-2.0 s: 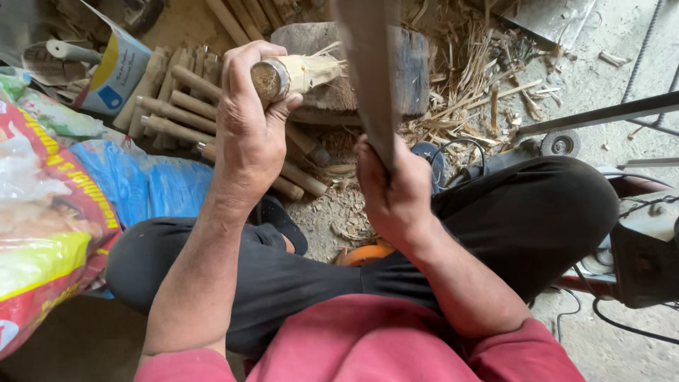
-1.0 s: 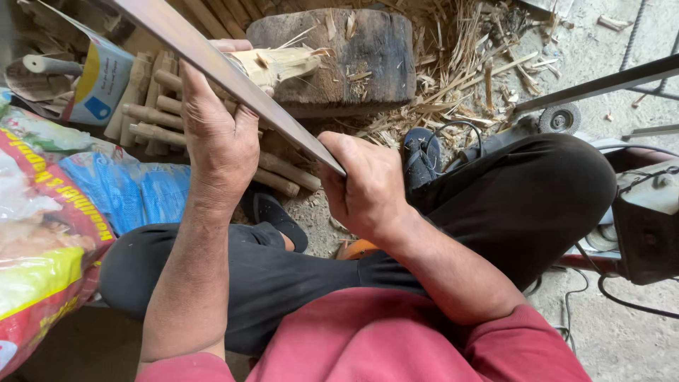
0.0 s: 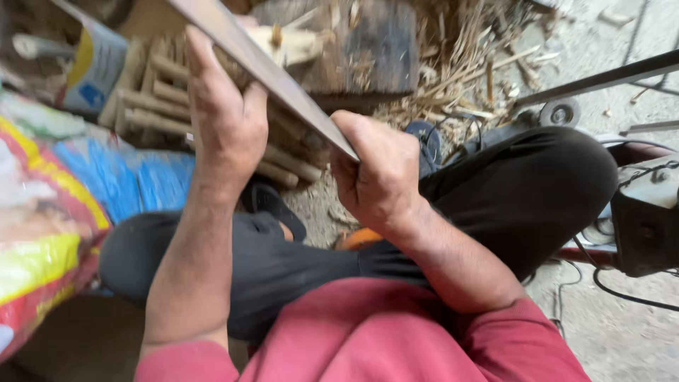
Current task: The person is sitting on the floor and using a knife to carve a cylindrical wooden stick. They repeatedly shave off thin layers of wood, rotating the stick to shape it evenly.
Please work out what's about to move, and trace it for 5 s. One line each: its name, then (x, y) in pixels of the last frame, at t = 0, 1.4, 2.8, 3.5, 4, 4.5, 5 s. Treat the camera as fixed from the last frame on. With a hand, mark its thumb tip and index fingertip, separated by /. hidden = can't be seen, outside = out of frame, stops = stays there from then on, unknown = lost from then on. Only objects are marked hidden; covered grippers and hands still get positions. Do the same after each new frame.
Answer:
carved wooden stick with metal ferrule: (278, 47) (260, 65) (273, 70) (278, 81) (276, 67) (271, 72) (267, 59)
long knife with red handle: (292, 93) (310, 88) (322, 81) (300, 86) (303, 81) (307, 80) (331, 89)
left hand: (273, 83)/(234, 50) (270, 76)/(215, 47) (281, 90)/(248, 53) (283, 88)/(242, 46) (284, 80)/(242, 44) (282, 83)/(242, 50) (273, 83)/(233, 50)
right hand: (327, 137)/(330, 138) (320, 127)/(325, 130) (342, 133)/(339, 134) (319, 127)/(325, 129) (325, 122)/(331, 119) (327, 121)/(334, 123) (326, 120)/(326, 136)

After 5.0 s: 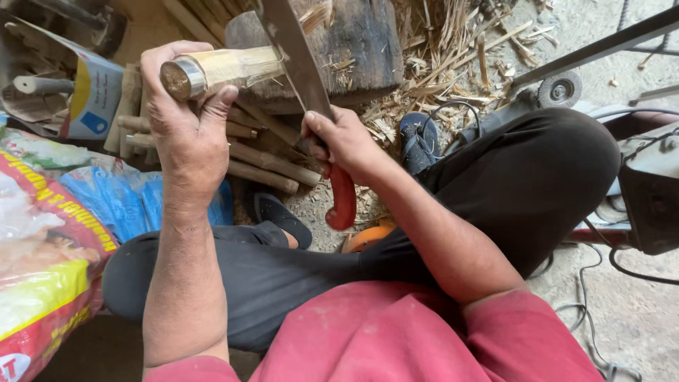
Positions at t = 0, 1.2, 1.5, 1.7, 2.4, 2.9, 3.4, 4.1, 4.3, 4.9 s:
carved wooden stick with metal ferrule: (231, 69) (235, 59) (208, 43) (218, 44) (220, 78) (226, 84) (209, 75) (224, 75) (222, 70) (218, 59)
long knife with red handle: (310, 90) (315, 69) (337, 51) (333, 55) (289, 74) (287, 83) (293, 84) (272, 93) (288, 85) (281, 82)
left hand: (241, 93)/(195, 65) (238, 53)/(239, 30) (233, 67)/(205, 21) (241, 63)/(202, 18) (228, 91)/(175, 58) (237, 95)/(181, 67) (235, 81)/(172, 47) (237, 85)/(184, 61) (238, 92)/(186, 68) (234, 75)/(173, 48)
right hand: (308, 123)/(310, 138) (341, 142)/(334, 144) (343, 141)/(338, 150) (342, 139)/(337, 148) (317, 141)/(313, 132) (299, 140)/(300, 140) (306, 128)/(308, 128) (306, 139)/(304, 134) (309, 142)/(309, 142) (297, 127)/(300, 127)

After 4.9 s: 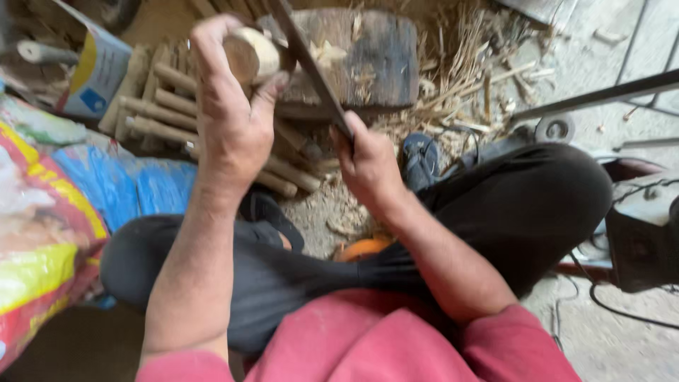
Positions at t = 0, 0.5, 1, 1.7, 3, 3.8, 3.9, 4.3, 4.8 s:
carved wooden stick with metal ferrule: (272, 55) (269, 59) (271, 62) (259, 56) (274, 66) (265, 64) (262, 65) (264, 71) (270, 59)
long knife with red handle: (321, 85) (332, 86) (324, 110) (348, 86) (336, 82) (357, 104) (349, 90) (321, 88) (323, 89)
left hand: (281, 72)/(234, 37) (278, 69)/(216, 29) (276, 75)/(214, 36) (257, 75)/(197, 30) (276, 86)/(222, 59) (239, 58)/(180, 33) (243, 55)/(182, 36) (248, 51)/(185, 37) (259, 57)/(199, 38)
right hand: (330, 131)/(333, 130) (342, 130)/(343, 133) (346, 146)/(345, 142) (356, 127)/(357, 133) (357, 128)/(359, 127) (355, 140)/(351, 153) (355, 139)/(356, 148) (346, 132)/(351, 134) (348, 128)/(352, 128)

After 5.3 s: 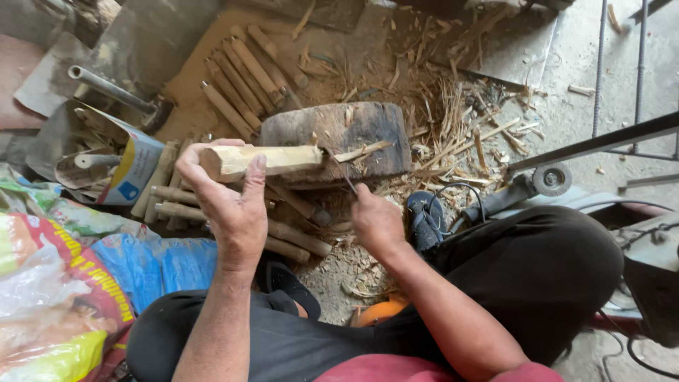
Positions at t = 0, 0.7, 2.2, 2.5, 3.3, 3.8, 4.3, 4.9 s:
carved wooden stick with metal ferrule: (267, 160) (278, 154) (255, 138) (269, 149) (261, 150) (267, 147) stops
long knife with red handle: (334, 161) (350, 172) (349, 174) (349, 173) (348, 174) (349, 171) (350, 172) (353, 150)
left hand: (264, 157)/(219, 150) (314, 162)/(304, 146) (271, 148)/(264, 128) (285, 155)/(261, 127) (271, 156)/(212, 115) (258, 152)/(212, 111) (265, 159)/(218, 114) (263, 160)/(214, 116)

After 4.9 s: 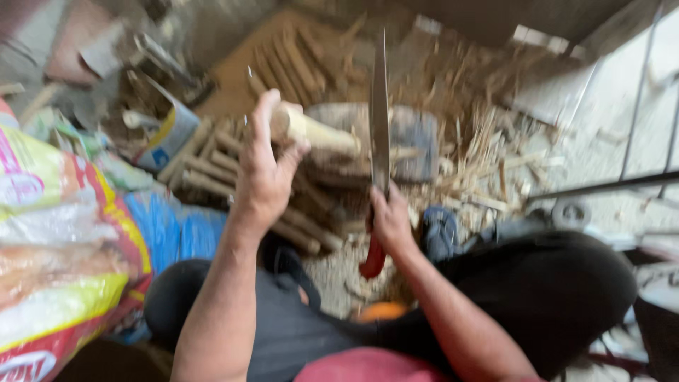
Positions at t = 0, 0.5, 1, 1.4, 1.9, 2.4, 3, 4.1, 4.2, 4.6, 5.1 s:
carved wooden stick with metal ferrule: (315, 132) (317, 144) (313, 146) (308, 150) (312, 150) (317, 156) (314, 156) (324, 143) (320, 150) (319, 146) (325, 176)
long knife with red handle: (380, 154) (349, 144) (339, 151) (358, 154) (328, 149) (337, 153) (332, 161) (350, 148) (350, 160) (351, 156) (355, 147)
left hand: (308, 144)/(276, 95) (319, 155)/(288, 127) (313, 163)/(284, 127) (313, 166)/(283, 133) (317, 163)/(285, 128) (319, 161)/(286, 126) (318, 162)/(286, 130) (319, 162)/(289, 133) (317, 156)/(289, 127) (316, 164)/(285, 134) (295, 145)/(316, 159)
right hand: (374, 191)/(370, 195) (364, 206)/(362, 199) (363, 213)/(361, 202) (364, 210)/(360, 210) (345, 198)/(348, 201) (350, 194)/(353, 192) (357, 207)/(357, 204) (364, 184)/(369, 176) (358, 181)/(364, 180) (361, 190)/(364, 187) (368, 208)/(369, 206)

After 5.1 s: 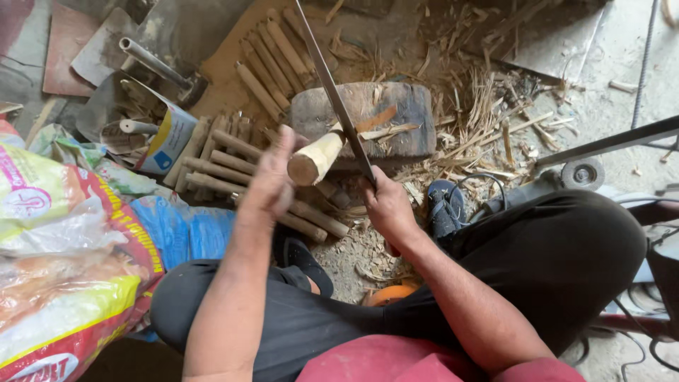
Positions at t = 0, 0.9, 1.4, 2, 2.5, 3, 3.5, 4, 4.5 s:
carved wooden stick with metal ferrule: (318, 155) (297, 111) (316, 130) (315, 141) (322, 134) (327, 137) (315, 129) (312, 138) (308, 138)
long knife with red handle: (346, 123) (375, 117) (356, 127) (335, 130) (333, 113) (331, 114) (337, 113) (327, 121) (326, 133)
left hand: (285, 126)/(308, 139) (312, 133)/(284, 94) (325, 149)/(305, 113) (334, 155)/(313, 122) (330, 152)/(315, 115) (325, 152)/(316, 120) (322, 149)/(302, 109) (318, 150)/(300, 116) (316, 153)/(297, 125)
right hand: (364, 183)/(365, 181) (373, 176)/(368, 182) (363, 183)/(357, 186) (354, 185)/(354, 185) (359, 188)/(362, 188) (363, 182)/(366, 180) (352, 179)/(346, 183) (348, 180)/(349, 174) (349, 185)/(349, 180)

